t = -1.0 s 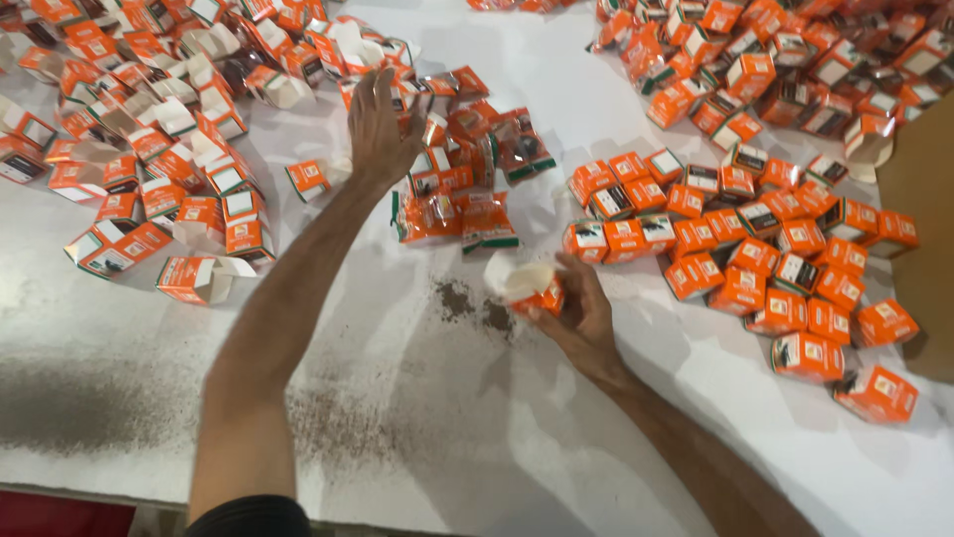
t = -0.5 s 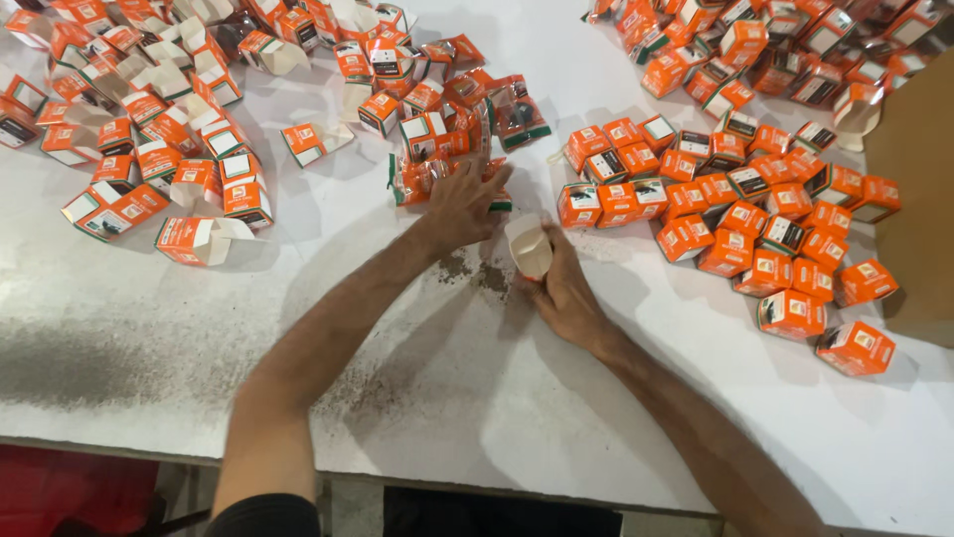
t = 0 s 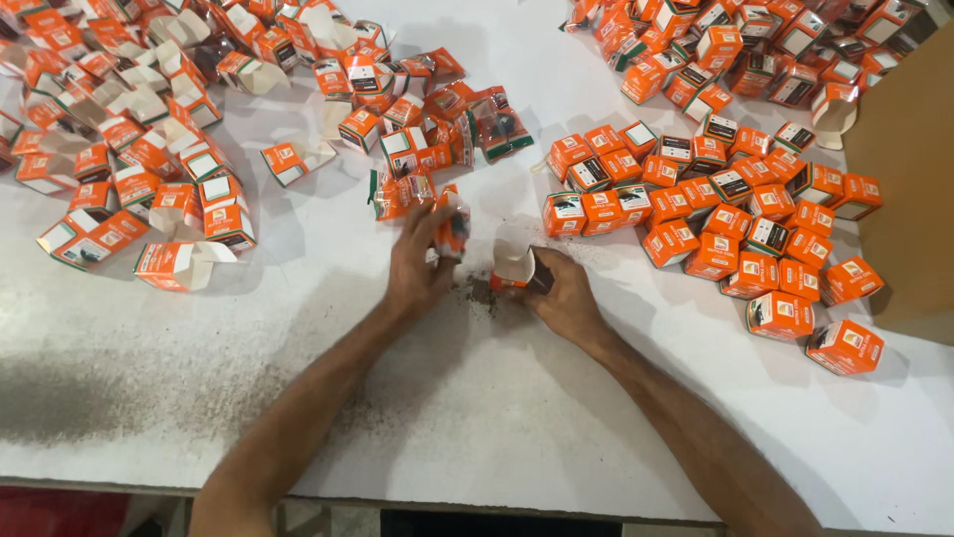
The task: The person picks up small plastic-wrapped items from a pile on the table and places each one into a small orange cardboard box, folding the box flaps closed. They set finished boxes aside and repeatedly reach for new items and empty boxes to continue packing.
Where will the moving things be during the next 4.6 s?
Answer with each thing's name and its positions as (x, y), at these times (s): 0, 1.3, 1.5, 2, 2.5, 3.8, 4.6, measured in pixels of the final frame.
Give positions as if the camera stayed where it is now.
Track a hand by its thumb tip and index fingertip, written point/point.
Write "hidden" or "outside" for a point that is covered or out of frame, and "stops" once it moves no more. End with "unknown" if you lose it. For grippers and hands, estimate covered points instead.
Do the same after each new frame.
small orange cardboard box: (514, 270) (506, 278) (502, 280) (503, 277) (508, 275) (559, 222) (559, 222)
small orange cardboard box: (289, 163) (289, 163) (289, 163) (289, 163) (289, 163) (534, 253) (509, 275)
orange plastic-wrapped packet: (450, 224) (502, 271) hidden hidden hidden hidden hidden
orange plastic-wrapped packet: (400, 197) (400, 197) (400, 197) (400, 197) (400, 197) (400, 197) (502, 249)
left hand: (449, 251)/(449, 209) (500, 259)/(492, 255) (497, 260)/(492, 252) (498, 254)/(504, 238) (502, 287)/(506, 273) (475, 279)/(494, 225) (493, 280)/(505, 253)
right hand: (505, 293)/(515, 255) (505, 297)/(528, 245) (504, 301)/(506, 258) (501, 298)/(515, 268) (502, 296)/(529, 258) (513, 276)/(535, 234) (500, 299)/(508, 258)

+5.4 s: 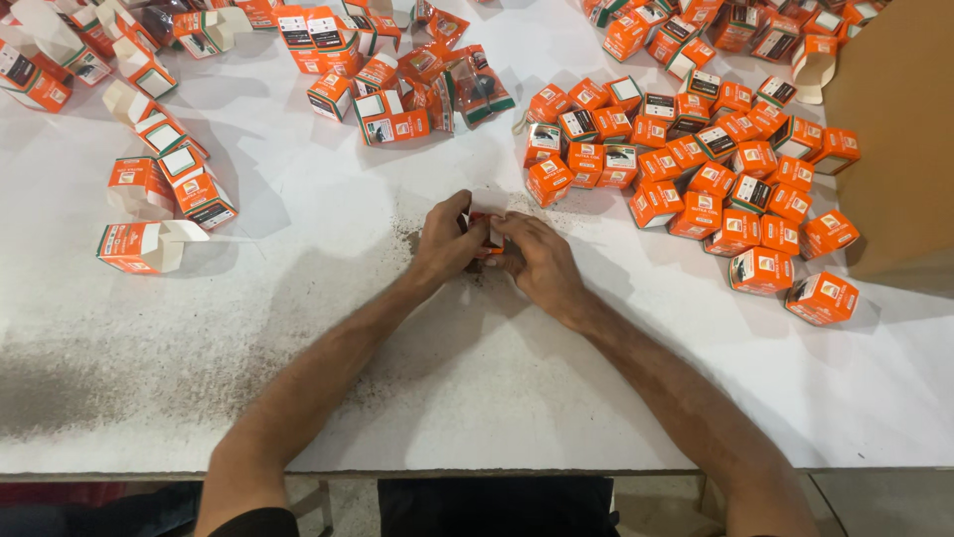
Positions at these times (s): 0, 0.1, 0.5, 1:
left hand: (486, 223)/(478, 222) (480, 227)/(481, 227) (485, 226)/(490, 211) (488, 245)/(487, 230)
right hand: (488, 261)/(496, 222) (488, 260)/(496, 220) (488, 259)/(501, 224) (488, 256)/(517, 216)

